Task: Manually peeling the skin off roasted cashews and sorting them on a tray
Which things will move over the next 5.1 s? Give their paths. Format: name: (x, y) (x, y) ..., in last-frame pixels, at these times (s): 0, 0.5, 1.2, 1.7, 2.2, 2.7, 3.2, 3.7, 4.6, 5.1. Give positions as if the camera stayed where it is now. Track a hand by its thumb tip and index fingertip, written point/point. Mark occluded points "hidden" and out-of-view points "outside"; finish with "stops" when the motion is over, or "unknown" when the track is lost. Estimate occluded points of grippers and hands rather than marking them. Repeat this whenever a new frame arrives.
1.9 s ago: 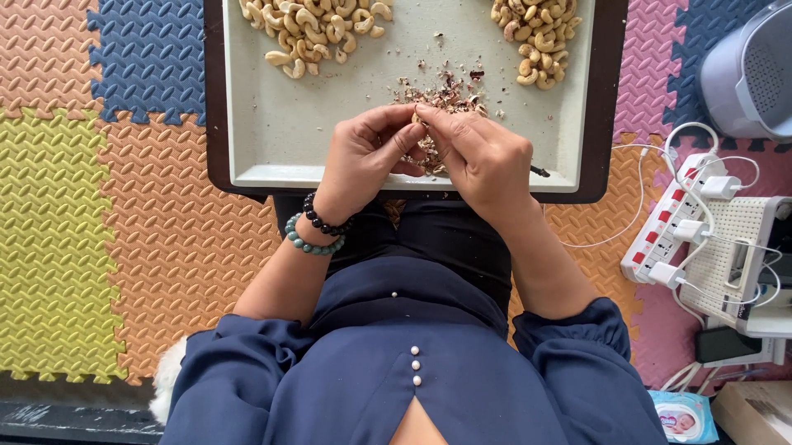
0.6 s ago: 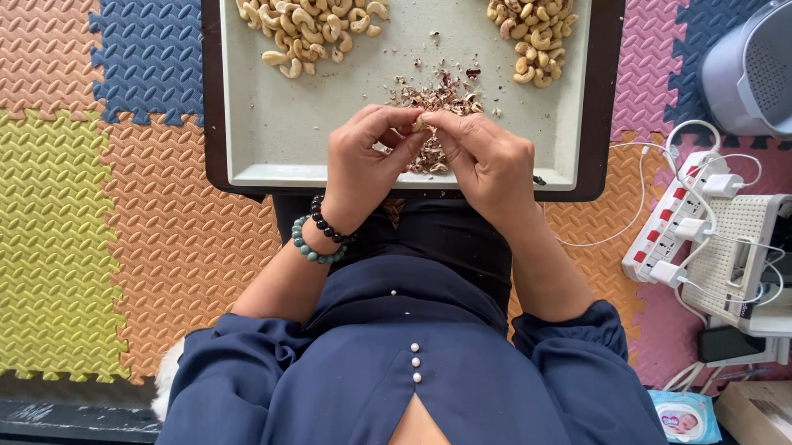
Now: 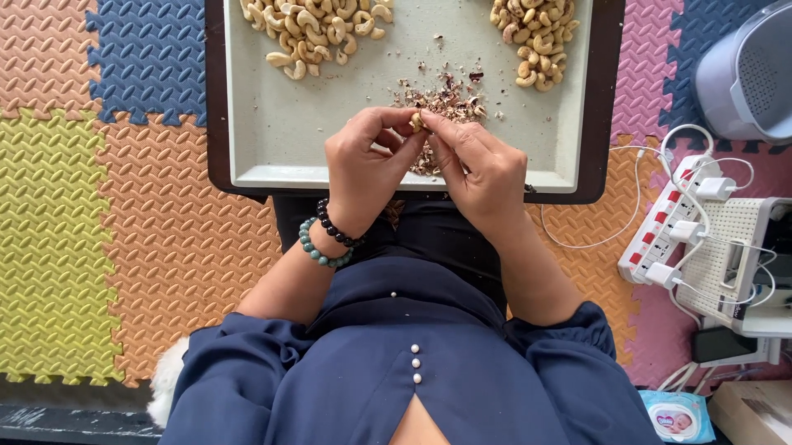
small black-handled peeling knife: (468, 161) (468, 156) (465, 156) (468, 158) (475, 153) (500, 147) (517, 140) (505, 138) (492, 125) (490, 128)
cashew nut: hidden hidden hidden hidden hidden hidden hidden (447, 82) (435, 113) (436, 120)
left hand: (423, 128)/(412, 109) (425, 123)/(413, 112) (424, 131)/(419, 110) (417, 137)/(416, 123) (413, 132)/(413, 124) (363, 47)/(362, 36) unknown
right hand: (434, 135)/(420, 116) (436, 131)/(426, 119) (435, 136)/(424, 123) (427, 140)/(415, 122) (433, 137)/(417, 114) (469, 119)/(463, 100) (492, 117)/(490, 93) (466, 119)/(474, 83) (439, 113)/(478, 58) (445, 109)/(482, 48)

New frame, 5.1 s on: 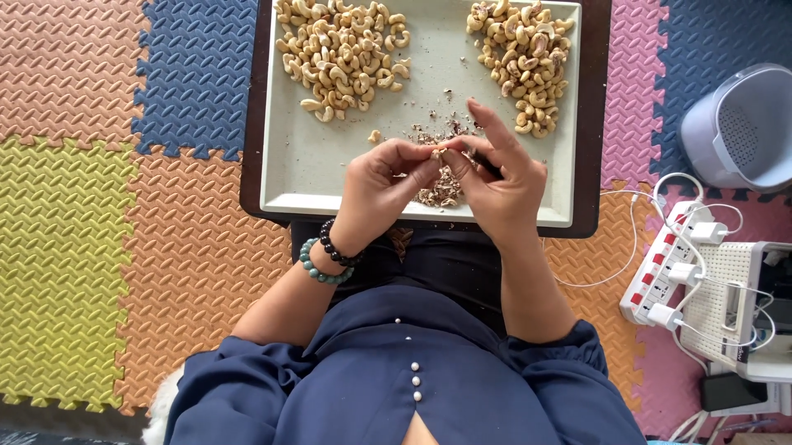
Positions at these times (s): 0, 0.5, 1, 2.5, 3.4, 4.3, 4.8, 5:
small black-handled peeling knife: (485, 162) (478, 160) (485, 155) (495, 172) (544, 169) (469, 181) stops
left hand: (436, 161)/(434, 149) (434, 168)/(431, 149) (428, 169)/(428, 149) (424, 147)/(430, 139) (471, 50)/(484, 33) (431, 165)/(431, 138) (421, 160)/(429, 140) (422, 163)/(430, 143)
right hand: (446, 145)/(477, 96) (440, 154)/(467, 108) (459, 145)/(480, 97) (469, 154)/(462, 136) (515, 149)/(528, 123) (445, 163)/(437, 148) stops

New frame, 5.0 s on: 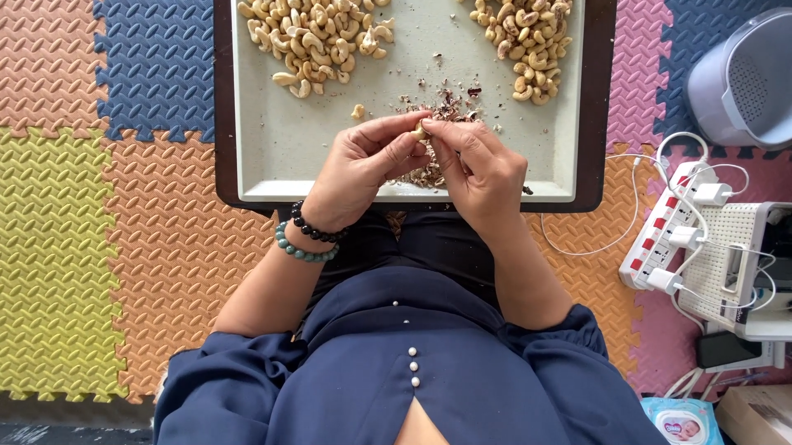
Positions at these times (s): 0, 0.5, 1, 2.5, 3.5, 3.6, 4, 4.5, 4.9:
small black-handled peeling knife: (465, 158) (462, 160) (486, 151) (493, 152) (470, 150) (468, 151) (468, 158) (465, 153) (476, 156)
cashew nut: hidden hidden hidden (450, 118) (427, 125) (424, 123) (423, 126) stops
left hand: (412, 138)/(420, 115) (419, 143)/(413, 107) (394, 109)/(400, 90) (444, 125)/(448, 102) (426, 136)/(425, 107) stops
right hand: (435, 133)/(425, 122) (432, 144)/(423, 124) (461, 134)/(454, 114) (460, 131)/(462, 104) (445, 135)/(438, 117) (442, 138)/(436, 119) (439, 138)/(430, 120) (438, 138)/(431, 122) (438, 128)/(427, 116)

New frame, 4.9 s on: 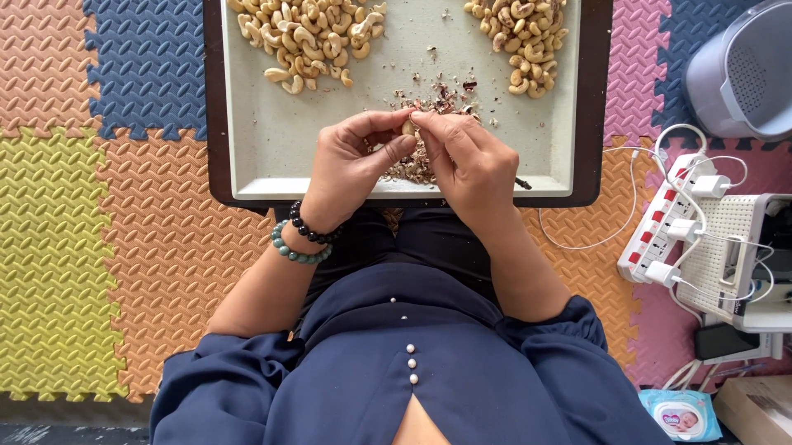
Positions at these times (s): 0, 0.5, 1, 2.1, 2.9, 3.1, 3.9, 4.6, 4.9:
small black-handled peeling knife: (463, 155) (453, 149) (448, 146) (497, 143) (507, 141) (483, 147) (454, 151) (469, 154) (453, 152)
cashew nut: hidden hidden hidden hidden hidden (422, 110) (407, 124) stops
left hand: (413, 137)/(409, 110) (408, 133)/(405, 108) (404, 134)/(407, 112) (379, 27)/(374, 7) (431, 69)/(442, 42) (419, 122)/(425, 89) (406, 139)/(404, 107) stops
right hand: (423, 126)/(411, 115) (426, 130)/(415, 116) (423, 132)/(413, 112) (471, 126)/(469, 104) (478, 120)/(480, 95) (447, 129)/(450, 101) (421, 140)/(417, 114) (425, 131)/(415, 123) (422, 138)/(416, 119)

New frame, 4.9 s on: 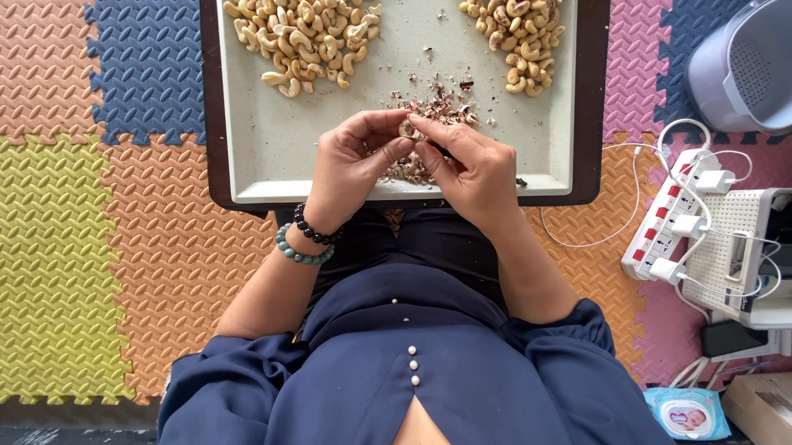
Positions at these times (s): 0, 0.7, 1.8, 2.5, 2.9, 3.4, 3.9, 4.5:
small black-handled peeling knife: (449, 155) (451, 155) (453, 157) (456, 158) (470, 151) (449, 150) (451, 148) (466, 151)
right hand: (418, 141)/(411, 121) (420, 138)/(411, 123) (420, 138)/(412, 120) (420, 141)/(411, 127) (433, 124)/(421, 113) (415, 131)/(408, 111) (420, 129)/(411, 111) (425, 126)/(411, 108)

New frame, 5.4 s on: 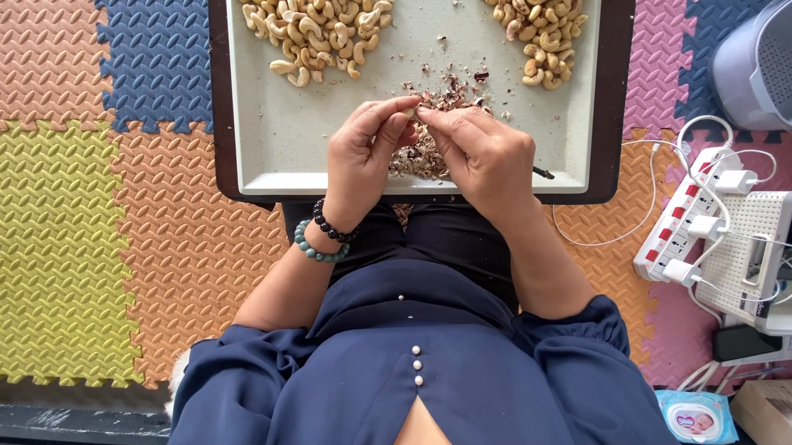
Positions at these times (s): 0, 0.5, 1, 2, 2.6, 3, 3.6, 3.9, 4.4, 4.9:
small black-handled peeling knife: (478, 146) (460, 142) (464, 148) (465, 149) (465, 149) (470, 148) (477, 143) (477, 141) (461, 146) (461, 146)
cashew nut: (411, 112) (409, 109) (408, 115) (412, 125) (409, 125) (409, 125) (406, 129) (406, 123) (408, 108) (415, 116)
left hand: (399, 115)/(414, 93) (394, 110)/(407, 98) (401, 117)/(405, 98) (400, 121)/(406, 102) (402, 119)/(412, 97) (401, 120)/(412, 99) (396, 120)/(409, 102) (395, 116)/(409, 99) (397, 119)/(397, 100) (414, 133)/(410, 100)
right hand: (430, 126)/(421, 120) (432, 123)/(420, 106) (428, 127)/(418, 120) (421, 132)/(415, 124) (424, 134)/(418, 109) (424, 131)/(409, 114) (428, 129)/(410, 114) (433, 128)/(422, 104) stops

